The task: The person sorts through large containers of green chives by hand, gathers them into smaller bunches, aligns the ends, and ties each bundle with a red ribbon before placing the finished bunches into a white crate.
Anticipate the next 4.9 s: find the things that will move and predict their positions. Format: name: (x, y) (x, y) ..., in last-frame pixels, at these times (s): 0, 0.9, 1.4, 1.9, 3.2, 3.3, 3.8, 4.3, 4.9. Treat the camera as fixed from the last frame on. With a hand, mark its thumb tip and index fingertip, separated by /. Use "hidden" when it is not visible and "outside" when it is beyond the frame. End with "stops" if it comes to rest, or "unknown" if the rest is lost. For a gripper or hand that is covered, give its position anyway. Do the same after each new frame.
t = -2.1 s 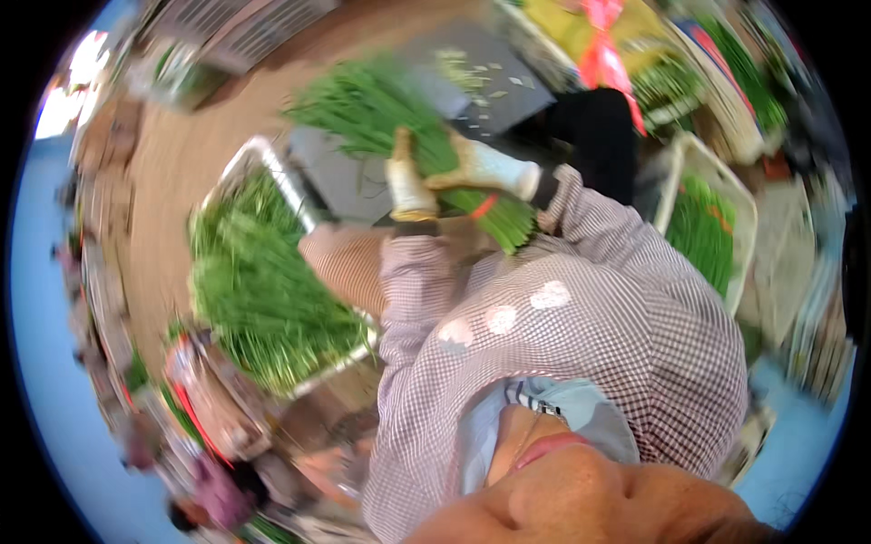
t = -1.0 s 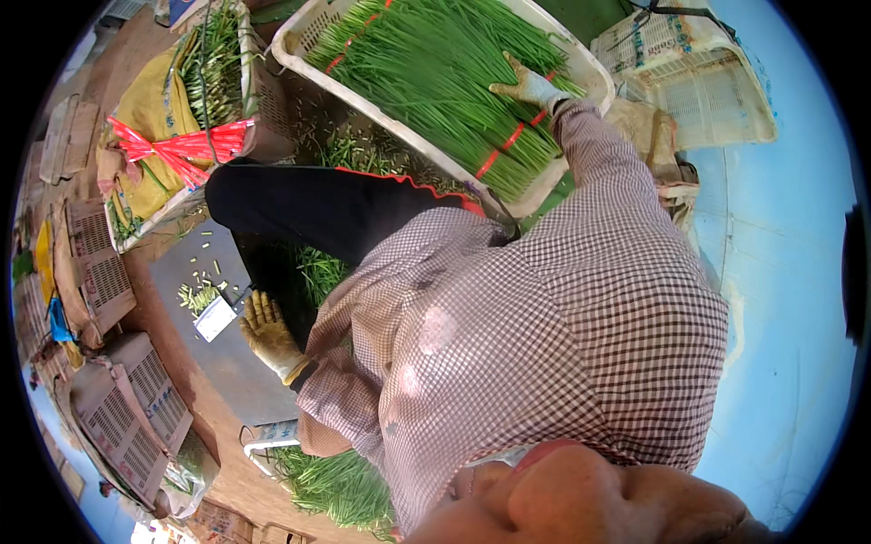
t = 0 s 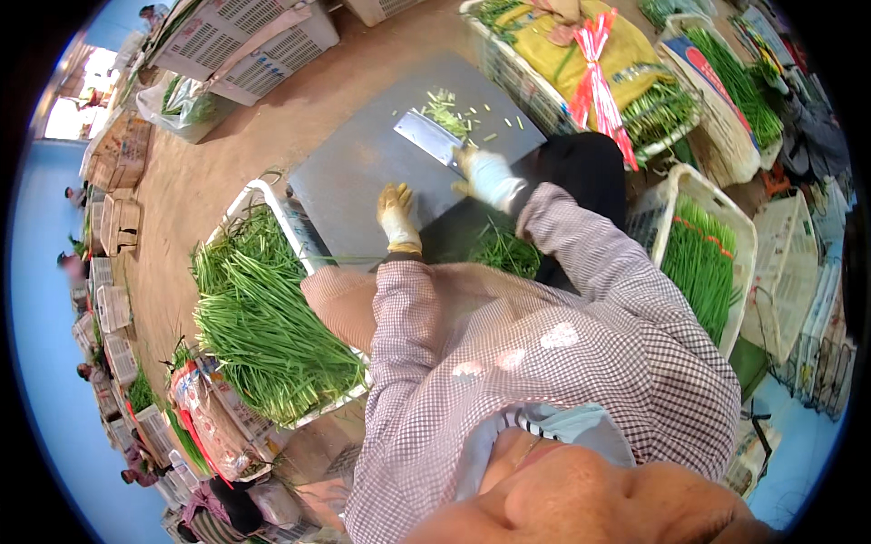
cleaver with black handle: (434, 140) (532, 34) stops
single red ribbon: hidden hidden (627, 15) (444, 154) (380, 162) stops
untied bunch of green chives: hidden hidden hidden hidden hidden hidden (267, 320) (245, 327) (255, 316)
left hand: (388, 189)/(390, 185) (516, 207)/(525, 185) (497, 163)/(494, 145) (447, 148)/(463, 146) (226, 348)/(229, 366) (226, 344)/(235, 361) (224, 328)/(234, 343) (210, 343)/(214, 327) (221, 352)/(226, 354)
right hand: (466, 178)/(459, 152) (592, 23)/(608, 21) outside (430, 80)/(428, 75) (263, 271)/(271, 243) (251, 286)/(267, 251) (232, 289)/(242, 266) (212, 323)/(206, 301) (215, 302)/(211, 290)

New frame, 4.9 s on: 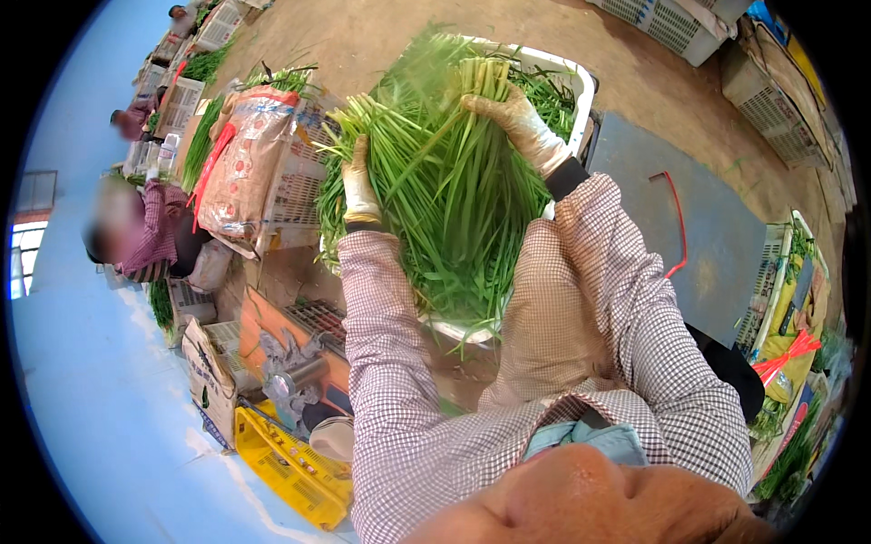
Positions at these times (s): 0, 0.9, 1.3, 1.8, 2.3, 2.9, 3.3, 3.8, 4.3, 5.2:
untied bunch of green chives: (476, 170) (505, 215) (610, 250) (779, 385) (794, 407) (750, 315) (779, 327) (800, 264) (807, 290) (791, 312)
left hand: (365, 135)/(357, 136) (416, 117)/(418, 110) (509, 174)/(509, 161) (503, 156)/(502, 147) (764, 376)/(769, 410) (738, 349)/(739, 339) (752, 366)/(759, 335) (791, 287)/(795, 249) (742, 232)/(741, 198) (677, 192)/(675, 184)
right hand: (460, 102)/(458, 81) (492, 220)/(494, 158) (681, 241)/(679, 174) unknown

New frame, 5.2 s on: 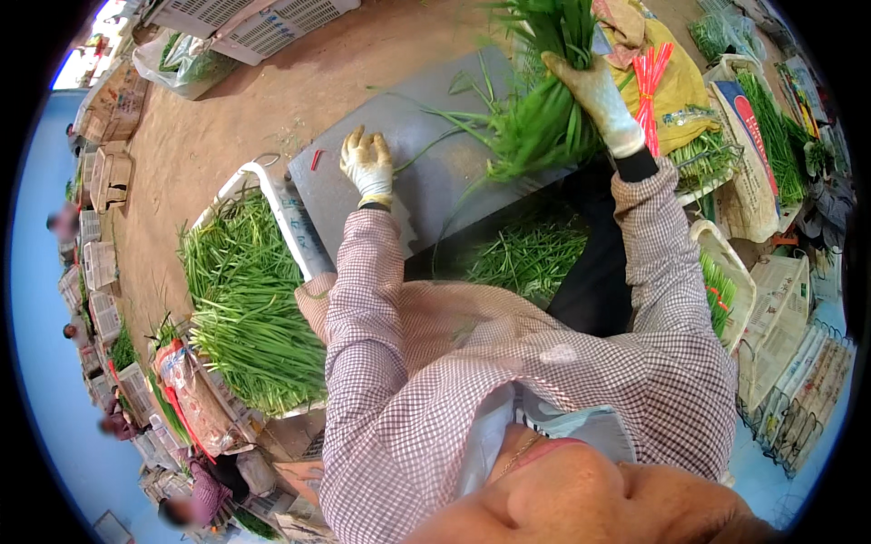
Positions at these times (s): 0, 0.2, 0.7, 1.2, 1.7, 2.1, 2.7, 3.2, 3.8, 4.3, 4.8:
untied bunch of green chives: (555, 82) (628, 95) (560, 107) (471, 78) (374, 274) (362, 305) (358, 339) (342, 344) (352, 338) (354, 349) (360, 369)
left hand: (383, 139)/(378, 136) (439, 99)/(426, 89) (511, 258)/(518, 245) (501, 205)/(458, 143) (304, 295)/(299, 276) (289, 342)/(282, 323) (295, 378)/(283, 360) (287, 393)/(273, 376) (292, 384)/(279, 367) (293, 397)/(279, 380) (293, 415)/(281, 404)
right hand: (556, 51)/(558, 39) (616, 82)/(626, 67) (572, 69)/(574, 56) (473, 139)/(491, 91) (453, 334)/(446, 315) (442, 263)/(442, 220) (439, 259)/(432, 254) (519, 218)/(498, 220) (446, 267)/(437, 263) (436, 287)/(425, 283) (474, 252)/(459, 251)

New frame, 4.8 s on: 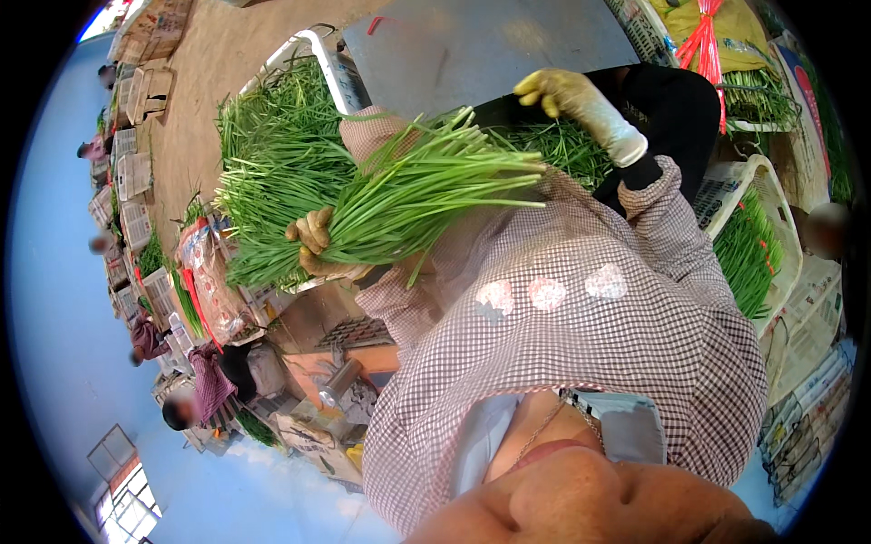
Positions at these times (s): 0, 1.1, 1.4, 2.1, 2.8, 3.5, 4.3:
single long chive leaf: hidden hidden hidden hidden (477, 113) (501, 68) (523, 72)
left hand: (301, 252)/(290, 239) (299, 252)/(290, 236) (300, 243)/(293, 224) (312, 243)/(303, 227) (316, 246)/(304, 227) (309, 243)/(296, 225) (304, 238)/(294, 219)
right hand: (532, 81)/(515, 88) (535, 121)/(542, 103) (457, 142)/(456, 144) (455, 130)/(452, 135) (550, 64)/(529, 74) (517, 106)/(503, 123) (459, 114)/(452, 120)

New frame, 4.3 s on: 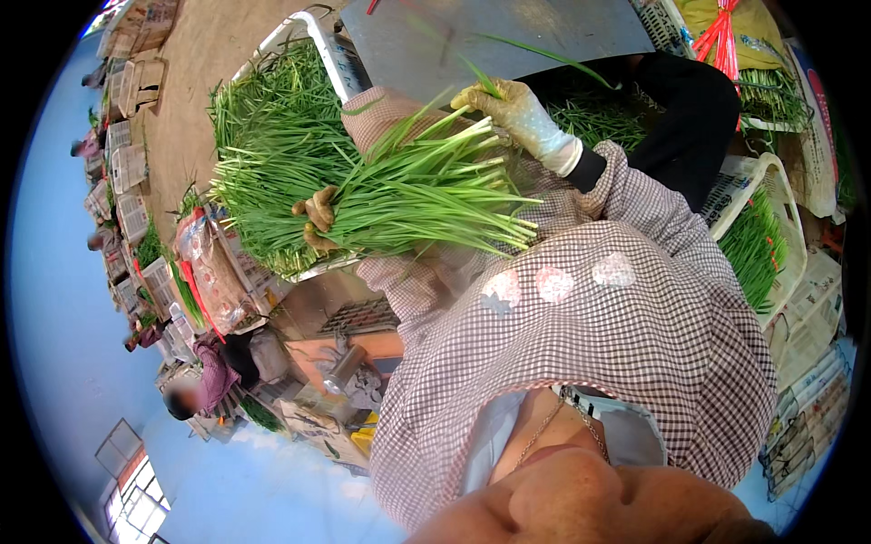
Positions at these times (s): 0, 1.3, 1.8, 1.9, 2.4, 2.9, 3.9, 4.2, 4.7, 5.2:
untied bunch of green chives: (395, 201) (387, 187) (387, 189) (381, 189) (392, 188) (388, 194) (380, 187) (385, 181) stops
right hand: (468, 98)/(459, 104) (516, 106)/(499, 119) (514, 139)/(503, 142) (544, 108)/(532, 122) (470, 147)/(445, 142) (474, 192)/(451, 172) (533, 115)/(533, 125) (454, 121)/(438, 114) (499, 76)/(482, 86) (486, 72)/(474, 76)

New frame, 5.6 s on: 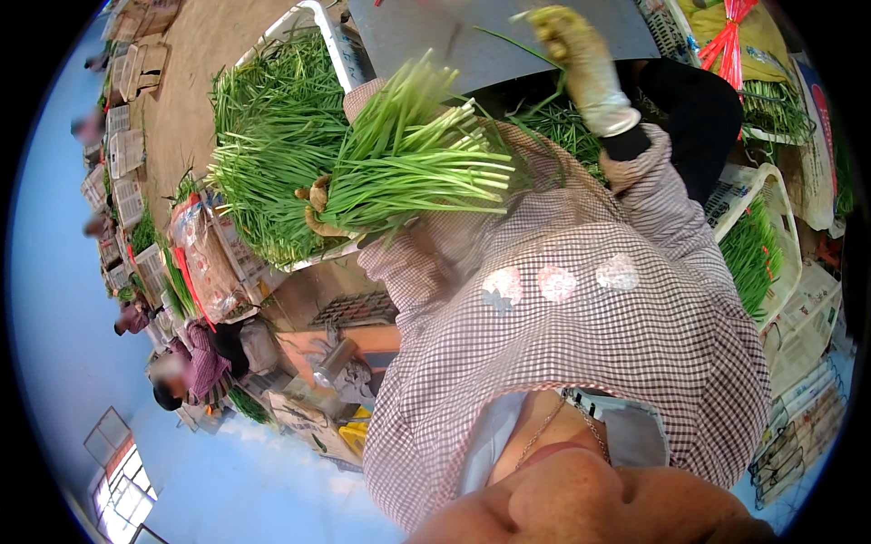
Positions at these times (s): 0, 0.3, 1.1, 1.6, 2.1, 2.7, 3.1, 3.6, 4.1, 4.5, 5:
untied bunch of green chives: (388, 174) (381, 165) (372, 153) (364, 148) (362, 146) (364, 148) (365, 139) (367, 148) (369, 145) stops
left hand: (307, 205)/(293, 191) (305, 206)/(294, 188) (299, 192)/(292, 177) (300, 198)/(295, 178) (298, 205)/(298, 187) (300, 202)/(303, 184) (309, 192)/(314, 172) (309, 190)/(313, 173) (311, 189)/(316, 167) (313, 181)/(320, 159) (314, 183)/(321, 162)
right hand: (546, 27)/(535, 31) (510, 135)/(492, 103) (488, 87)/(480, 81) (440, 133)/(440, 96) (509, 40)/(488, 40) (472, 76)/(459, 72) (536, 107)/(535, 87) (453, 117)/(433, 106) (486, 98)/(468, 109) (514, 83)/(497, 103) (554, 94)/(520, 104)

